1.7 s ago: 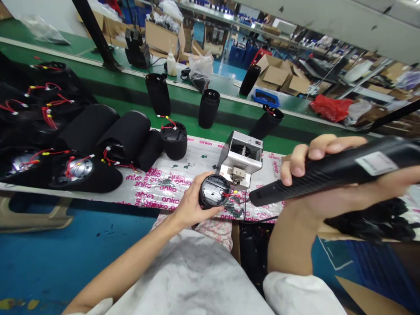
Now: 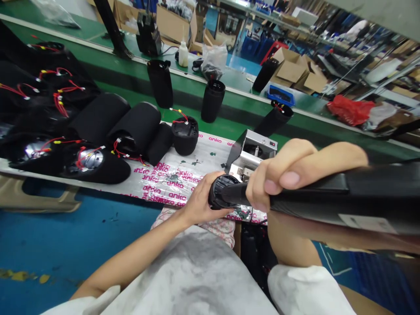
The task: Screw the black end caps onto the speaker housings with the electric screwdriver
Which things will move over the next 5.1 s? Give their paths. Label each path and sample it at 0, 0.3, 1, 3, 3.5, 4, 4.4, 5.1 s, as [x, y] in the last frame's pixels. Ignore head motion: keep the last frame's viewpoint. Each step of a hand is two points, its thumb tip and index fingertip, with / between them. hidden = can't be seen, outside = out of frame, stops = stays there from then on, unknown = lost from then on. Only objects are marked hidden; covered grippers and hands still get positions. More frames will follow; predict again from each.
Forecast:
black electric screwdriver: hidden [314, 196] [295, 190] hidden [299, 200] [348, 184] [299, 168] hidden
black cylindrical speaker housing: [224, 192] [224, 193] [221, 194] [164, 86] stops
black cylindrical speaker housing: [160, 83] [160, 83] [160, 83] hidden [101, 20] [207, 198] [218, 192] [231, 192]

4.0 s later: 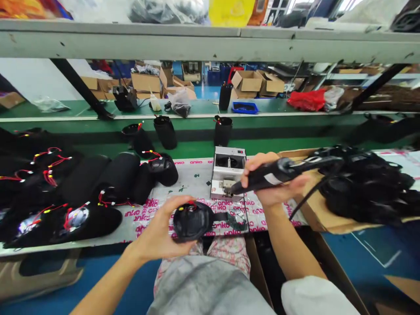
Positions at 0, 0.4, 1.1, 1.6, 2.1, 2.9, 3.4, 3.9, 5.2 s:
black electric screwdriver: [269, 176] [244, 171] hidden hidden [244, 163] [263, 171] [236, 176] hidden hidden
black cylindrical speaker housing: [192, 221] [203, 212] [214, 208] [216, 208] [216, 208] [204, 211] [208, 210] [212, 210] [213, 209]
left hand: [191, 238]/[188, 198] [201, 227]/[201, 191] [208, 195]/[222, 195] [207, 191]/[221, 201] [208, 192]/[222, 199] [201, 197]/[216, 200] [191, 204]/[204, 193] [197, 197]/[210, 190] [197, 197]/[209, 190]
right hand: [314, 174]/[251, 171] [270, 164]/[231, 170] unknown

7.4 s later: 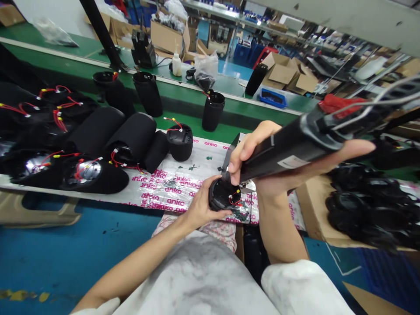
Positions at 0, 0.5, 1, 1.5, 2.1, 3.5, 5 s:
black electric screwdriver: [289, 151] [302, 183] [286, 176] [322, 209] [307, 200] [292, 210] [268, 206]

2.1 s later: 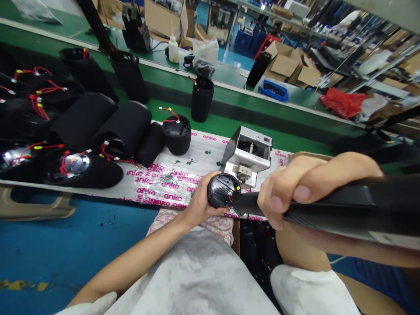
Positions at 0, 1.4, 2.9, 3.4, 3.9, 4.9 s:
black electric screwdriver: [335, 208] [308, 215] [278, 209] [285, 208] [290, 207] [281, 213]
left hand: [232, 212]/[217, 173] [232, 211]/[218, 173] [234, 213]/[219, 173] [234, 212]/[220, 172] [234, 211]/[216, 172] [216, 208]/[211, 197]
right hand: [366, 205]/[300, 201] [291, 208]/[271, 233] [274, 230]/[264, 218] unknown

